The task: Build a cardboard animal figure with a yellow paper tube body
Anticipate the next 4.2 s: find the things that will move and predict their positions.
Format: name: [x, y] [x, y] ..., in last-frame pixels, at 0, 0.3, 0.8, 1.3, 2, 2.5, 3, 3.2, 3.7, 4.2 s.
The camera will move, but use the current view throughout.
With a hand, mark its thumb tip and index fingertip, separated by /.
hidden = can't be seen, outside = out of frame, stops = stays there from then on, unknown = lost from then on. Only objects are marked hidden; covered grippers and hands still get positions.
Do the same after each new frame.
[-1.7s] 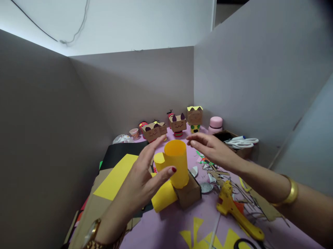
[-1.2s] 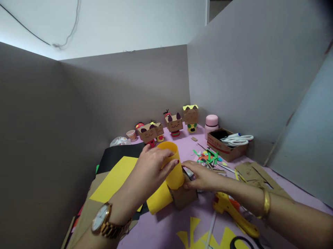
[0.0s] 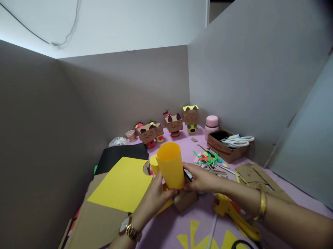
yellow hot glue gun: [231, 210] [231, 210] [227, 203] [232, 202] [229, 225] [249, 197] [214, 202] [213, 200] [210, 202] [210, 201]
left hand: [177, 190]/[174, 172] [176, 186]/[171, 165] [159, 173]/[141, 147] [166, 166]/[165, 148] [178, 162]/[177, 151] [177, 162]/[176, 161] [176, 160]/[177, 162] stops
right hand: [185, 191]/[172, 168] [182, 188]/[172, 160] [226, 203]/[221, 192] [238, 213]/[235, 204] [239, 241]/[230, 222] [253, 203]/[238, 204] [216, 206]/[206, 212] [214, 207]/[209, 216] [213, 212]/[207, 213] [213, 213]/[208, 213]

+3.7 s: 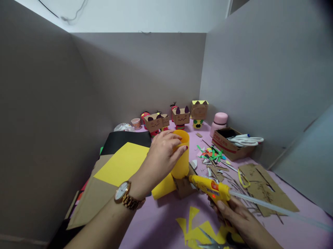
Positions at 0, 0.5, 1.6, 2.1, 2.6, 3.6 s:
left hand: [187, 147]/[186, 150] [185, 146]/[185, 149] [190, 152]/[185, 149] [187, 148]/[177, 156] [188, 149]/[179, 157] [189, 151]/[179, 158]

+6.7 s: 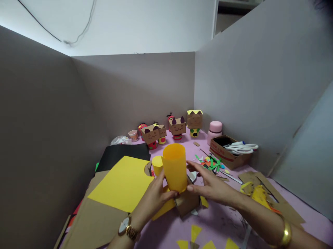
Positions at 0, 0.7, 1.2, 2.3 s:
long yellow paper tube: [175, 168] [183, 175] [180, 176] [134, 168]
cardboard box head with ears and yellow leg: [187, 200] [185, 204] [186, 201] [177, 182]
left hand: [176, 192]/[174, 168] [186, 210]/[175, 177] [183, 211]/[177, 177] [164, 193]/[151, 169]
right hand: [187, 184]/[186, 160] [153, 167]/[151, 151] [148, 170]/[148, 152] [212, 192]/[214, 171]

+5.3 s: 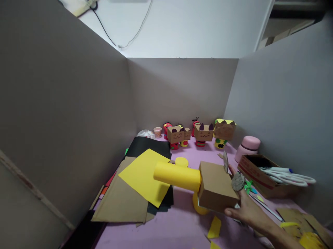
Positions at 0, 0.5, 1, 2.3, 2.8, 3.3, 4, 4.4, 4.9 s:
yellow hot glue gun: [311, 241] [311, 241] [311, 241] outside outside outside stops
black-handled scissors: hidden hidden hidden outside outside outside outside outside [328, 195]
thin curved yellow paper strip: [289, 226] [289, 226] [289, 226] [289, 226] [289, 226] [283, 216] [236, 211] stops
right hand: [226, 206]/[230, 168] [216, 207]/[225, 171] [216, 211]/[227, 170] outside outside [288, 221]/[285, 225] outside outside [320, 201]/[309, 190]

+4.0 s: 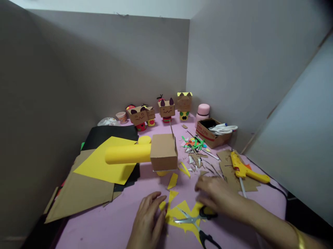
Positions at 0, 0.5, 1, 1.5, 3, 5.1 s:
black-handled scissors: [194, 221] [202, 221] [235, 139] [217, 128] [213, 130] [213, 130]
large jagged yellow paper offcut: [185, 216] [185, 216] [185, 216] [185, 216] [190, 168] [194, 151]
right hand: [200, 199]/[197, 196] [221, 232]/[201, 213] [232, 143]/[229, 138] [215, 130]/[215, 129] [190, 167]/[187, 164] unknown

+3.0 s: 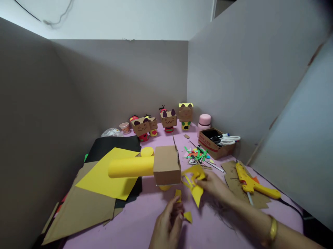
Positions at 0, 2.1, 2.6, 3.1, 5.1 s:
long yellow paper tube: [131, 167] [131, 167] [131, 167] [131, 167] [153, 154]
cardboard box head with ears and yellow leg: [167, 165] [167, 165] [167, 165] [167, 165] [185, 163]
short yellow paper cylinder: [147, 152] [147, 152] [147, 152] [147, 152] [144, 160]
large jagged yellow paper offcut: [194, 181] [198, 164] stops
yellow paper wedge scrap: [188, 216] hidden [184, 199] stops

